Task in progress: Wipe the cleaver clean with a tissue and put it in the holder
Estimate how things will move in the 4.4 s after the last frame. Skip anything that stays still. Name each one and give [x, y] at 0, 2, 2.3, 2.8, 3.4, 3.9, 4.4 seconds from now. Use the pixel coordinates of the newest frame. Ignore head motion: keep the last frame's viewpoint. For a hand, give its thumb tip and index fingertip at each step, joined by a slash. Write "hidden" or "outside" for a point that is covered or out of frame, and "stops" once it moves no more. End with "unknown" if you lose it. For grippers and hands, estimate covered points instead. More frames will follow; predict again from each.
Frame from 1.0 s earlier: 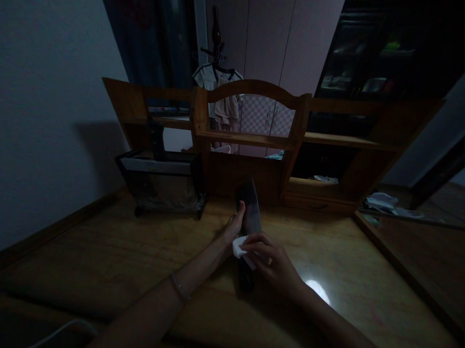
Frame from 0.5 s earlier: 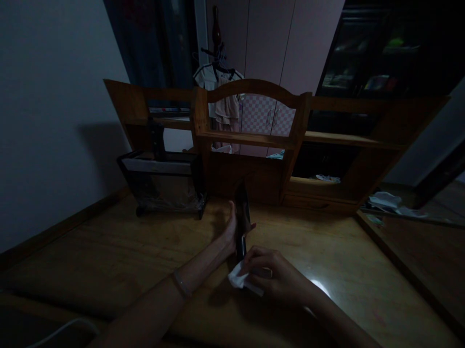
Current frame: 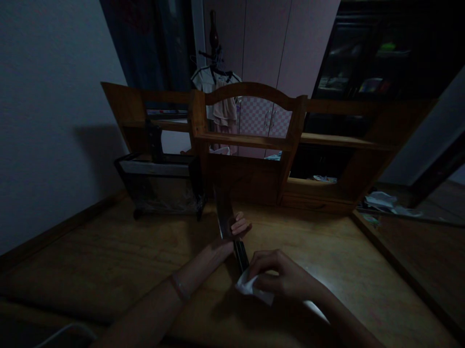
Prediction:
white tissue: [251, 287] [247, 256] [251, 271] [256, 285] [258, 296] [273, 288] [242, 246]
right hand: [257, 285]/[248, 285] [255, 261]/[248, 260] [259, 272]/[252, 272] [261, 287]/[251, 284] [260, 295]/[251, 295] [265, 273]/[259, 272] [252, 253]/[241, 248]

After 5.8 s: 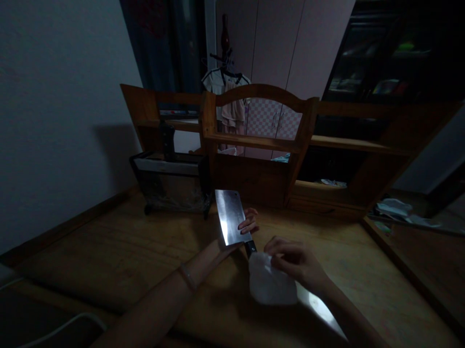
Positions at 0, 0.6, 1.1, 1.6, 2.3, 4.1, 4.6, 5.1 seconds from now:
white tissue: [270, 279] [246, 254] [251, 267] [253, 278] [256, 292] [253, 286] [253, 287] [259, 300]
right hand: [271, 260]/[265, 261] [260, 261]/[246, 257] [264, 269]/[253, 269] [268, 281]/[253, 283] [268, 291]/[251, 294] [265, 288]/[253, 293] [266, 289]/[252, 296] [264, 299]/[270, 310]

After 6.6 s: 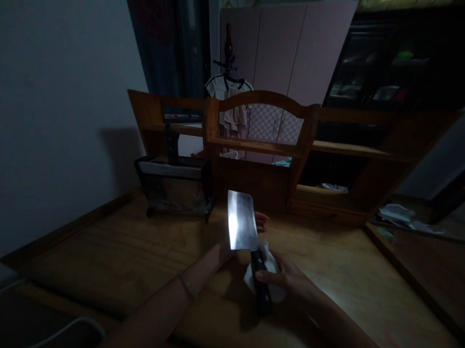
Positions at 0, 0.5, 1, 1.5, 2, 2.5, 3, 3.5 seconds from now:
steel cleaver with black handle: [247, 238] [281, 219] [276, 219] [266, 221] [256, 222] [260, 220] [254, 219] [251, 218]
white tissue: [267, 276] [288, 252] [281, 258] [272, 259] [273, 248] [263, 243] [257, 239] [252, 251]
left hand: [252, 214]/[259, 212] [270, 240]/[277, 221] [275, 224]/[285, 228] [265, 220]/[274, 229] [257, 213]/[266, 227] [262, 216]/[278, 225] [256, 213]/[268, 216] [252, 211]/[258, 214]
right hand: [260, 273]/[256, 257] [282, 239]/[278, 235] [272, 247]/[272, 236] [269, 247]/[264, 234] [280, 240]/[274, 239] [275, 254]/[262, 236] [267, 256]/[259, 232] [263, 265]/[252, 239]

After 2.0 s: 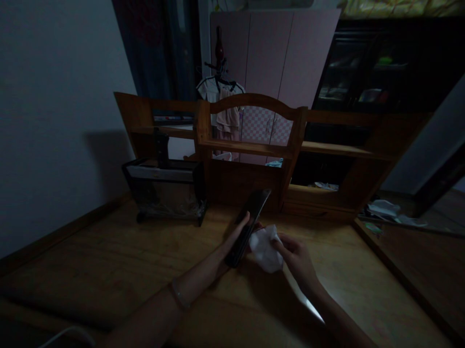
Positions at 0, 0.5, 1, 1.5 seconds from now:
white tissue: [266, 248] [256, 244] [250, 240] [245, 253]
left hand: [250, 214]/[260, 228] [255, 217]/[271, 225] [250, 214]/[261, 217] [245, 212]/[252, 215]
right hand: [273, 240]/[267, 239] [269, 254]/[255, 237] [261, 257]/[251, 233] [256, 266]/[245, 241]

